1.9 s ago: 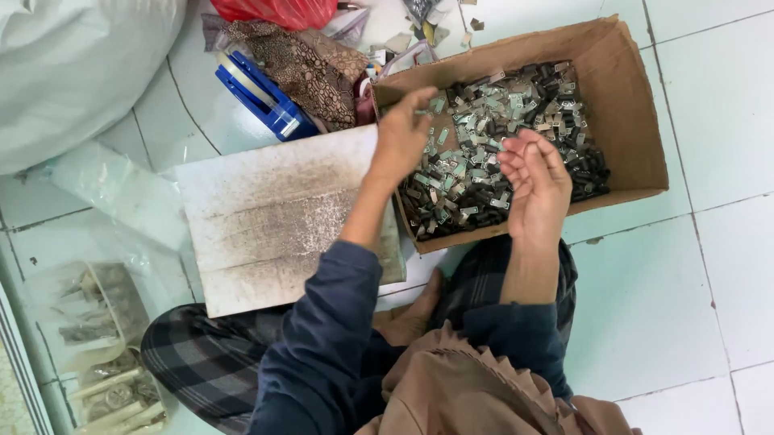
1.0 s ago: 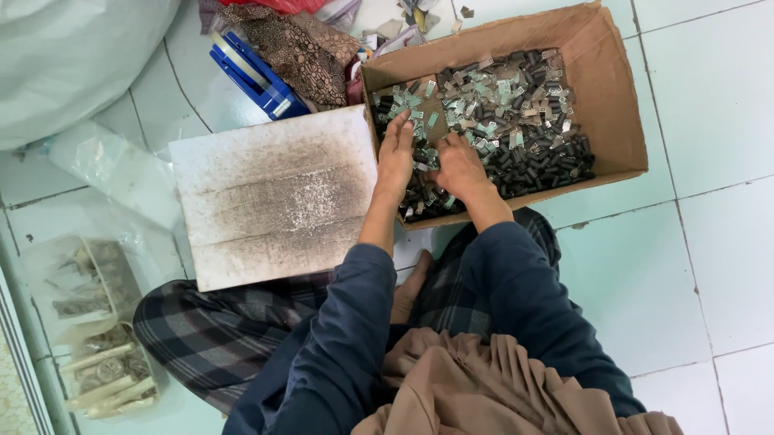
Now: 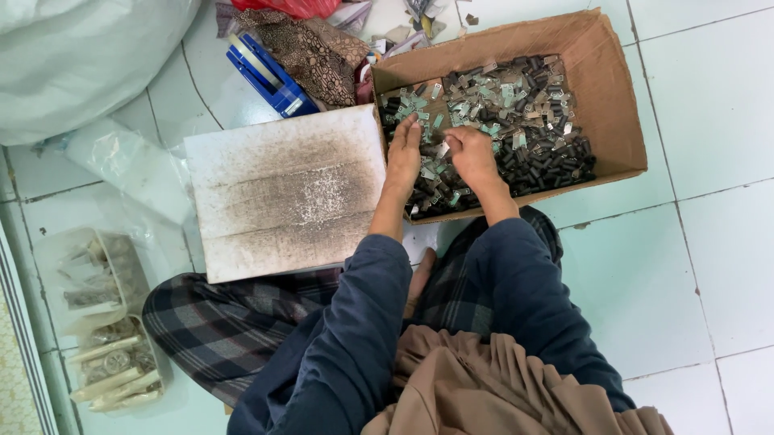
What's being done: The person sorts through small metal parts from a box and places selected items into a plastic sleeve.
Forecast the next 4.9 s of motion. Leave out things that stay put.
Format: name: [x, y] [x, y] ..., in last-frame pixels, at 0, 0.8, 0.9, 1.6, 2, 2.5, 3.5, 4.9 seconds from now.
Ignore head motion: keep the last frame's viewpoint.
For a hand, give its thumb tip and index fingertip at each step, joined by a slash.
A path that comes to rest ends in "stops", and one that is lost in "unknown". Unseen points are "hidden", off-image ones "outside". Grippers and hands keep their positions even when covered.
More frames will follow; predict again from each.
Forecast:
small bunch of silver metal tabs: hidden hidden hidden hidden hidden [439, 132] [435, 138] [308, 183]
left hand: [416, 123]/[417, 115] [415, 121]/[417, 114] [416, 122]/[418, 115] [417, 123]/[418, 118] [417, 120]/[421, 117] [414, 113]/[436, 115] [423, 117]/[436, 110] [267, 185]/[285, 160]
right hand: [447, 136]/[443, 133] [474, 157]/[452, 146] [466, 149]/[452, 141] [434, 176]/[436, 160] [432, 157]/[434, 148] [443, 140]/[441, 120] [462, 125]/[456, 103] [303, 184]/[294, 146]

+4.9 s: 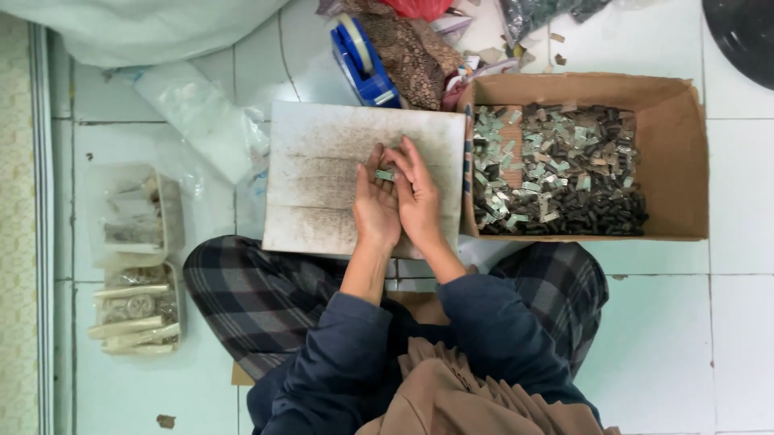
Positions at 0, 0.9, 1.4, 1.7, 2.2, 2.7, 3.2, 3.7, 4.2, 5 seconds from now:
small bunch of silver metal tabs: [385, 175] [341, 166] stops
left hand: [360, 168]/[377, 148] [529, 128]/[532, 119] [498, 123]/[472, 121] [499, 121]/[475, 119] [500, 118]/[499, 122] [511, 122]/[518, 125] [513, 125]/[514, 128] [517, 131]/[516, 132] [512, 131]/[514, 131] [511, 135]/[518, 132]
right hand: [397, 175]/[406, 136] [537, 139]/[528, 124] [487, 158]/[496, 137] [483, 166]/[492, 150] [515, 147]/[519, 137] [537, 148]/[537, 131] [540, 151]/[534, 133] [546, 150]/[537, 130] [545, 154]/[534, 132] [536, 138]/[542, 130]

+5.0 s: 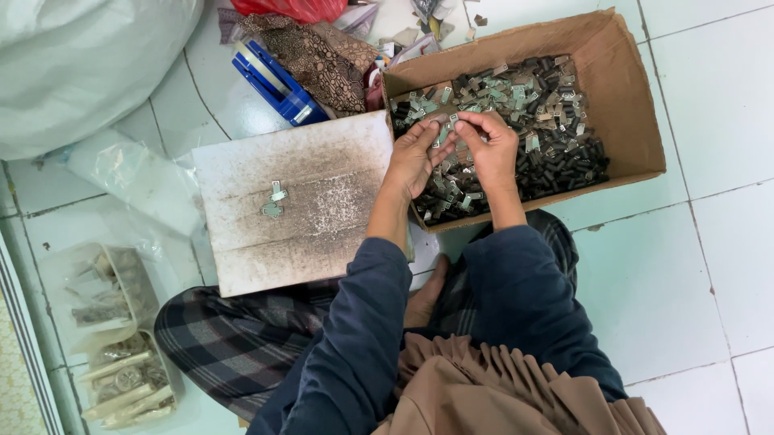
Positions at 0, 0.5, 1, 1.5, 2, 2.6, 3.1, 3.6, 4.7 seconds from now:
small bunch of silver metal tabs: [446, 130] [331, 183] [305, 194] [299, 203] stops
small bunch of silver metal tabs: hidden hidden hidden hidden hidden hidden hidden [438, 144] [443, 128]
left hand: [437, 123]/[444, 117] [312, 184]/[317, 181] [282, 203]/[276, 189] [436, 148]/[445, 128] [433, 168]/[432, 151] [432, 153]/[431, 142] [428, 128]/[427, 118] [435, 122]/[441, 127] [421, 109]/[435, 101]
right hand: [456, 122]/[459, 113] [327, 181]/[324, 172] [332, 181]/[323, 174] [456, 140]/[451, 130] [455, 163]/[445, 143] [455, 163]/[451, 144] [449, 152]/[449, 146] [445, 138]/[445, 130] [445, 156]/[444, 154]

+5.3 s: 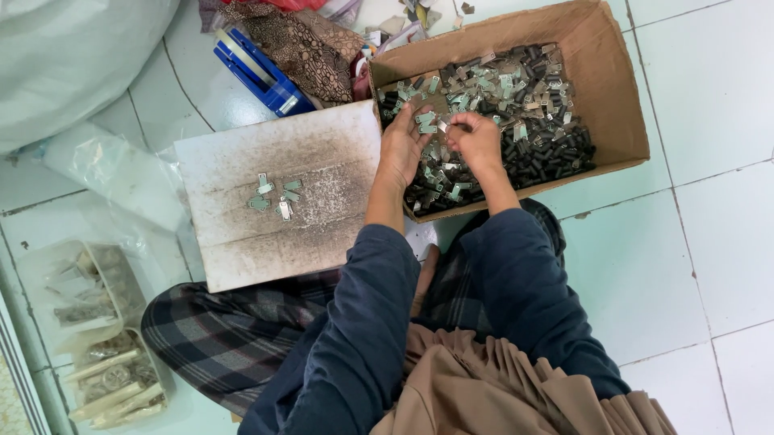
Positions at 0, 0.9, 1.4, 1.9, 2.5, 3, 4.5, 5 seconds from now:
small bunch of silver metal tabs: [427, 122] [428, 131] [299, 175] [289, 201] stops
left hand: [406, 103]/[419, 94] [401, 110]/[424, 103] [255, 183]/[271, 160] [329, 131]/[354, 111] [414, 123]/[397, 107] [416, 120]/[394, 106] [415, 113]/[407, 106] [422, 110]/[432, 109]
right hand: [449, 129]/[446, 122] [446, 134]/[443, 128] [307, 180]/[303, 168] [422, 124]/[415, 114] [433, 153]/[429, 134] [425, 175]/[432, 159] [437, 144]/[439, 132] [442, 138]/[437, 112]

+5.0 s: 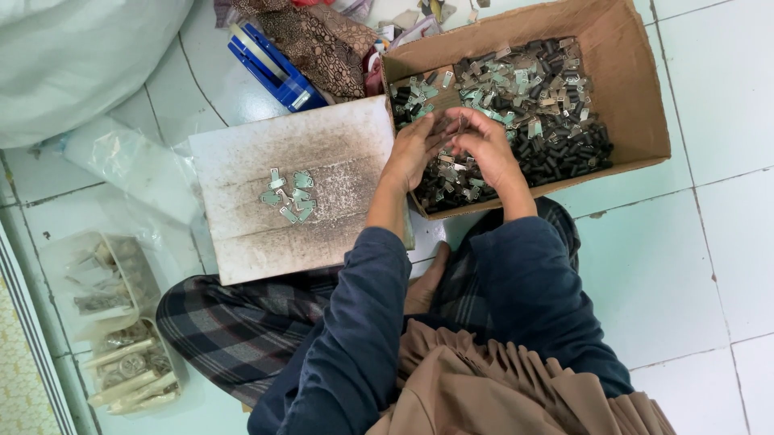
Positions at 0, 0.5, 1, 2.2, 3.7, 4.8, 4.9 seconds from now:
small bunch of silver metal tabs: [445, 135] [448, 126] [447, 126] [451, 126] [451, 143] [301, 181] [285, 190]
left hand: [433, 112]/[443, 109] [429, 109]/[443, 104] [426, 109]/[441, 104] [452, 129]/[441, 104] [446, 139]/[443, 115] [294, 193]/[294, 173] [271, 205]/[265, 183]
right hand: [453, 139]/[448, 113] [457, 130]/[454, 109] [468, 124]/[462, 111] [461, 140]/[452, 118] [467, 123]/[467, 120] [316, 168]/[313, 164] [295, 183]/[289, 176]

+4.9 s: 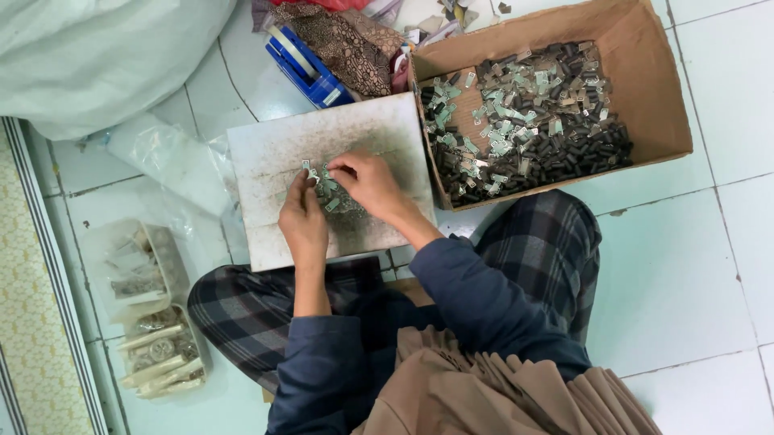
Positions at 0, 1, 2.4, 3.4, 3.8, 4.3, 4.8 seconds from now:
small bunch of silver metal tabs: [318, 181] [293, 198] stops
left hand: [308, 192]/[303, 171] [446, 122]/[458, 118] [441, 118]/[456, 118] stops
right hand: [331, 171]/[326, 165] [471, 148]/[474, 134] [478, 119]/[485, 116] [453, 147]/[464, 120] [494, 114]/[498, 103] [488, 147]/[491, 145] [542, 150]/[549, 150]

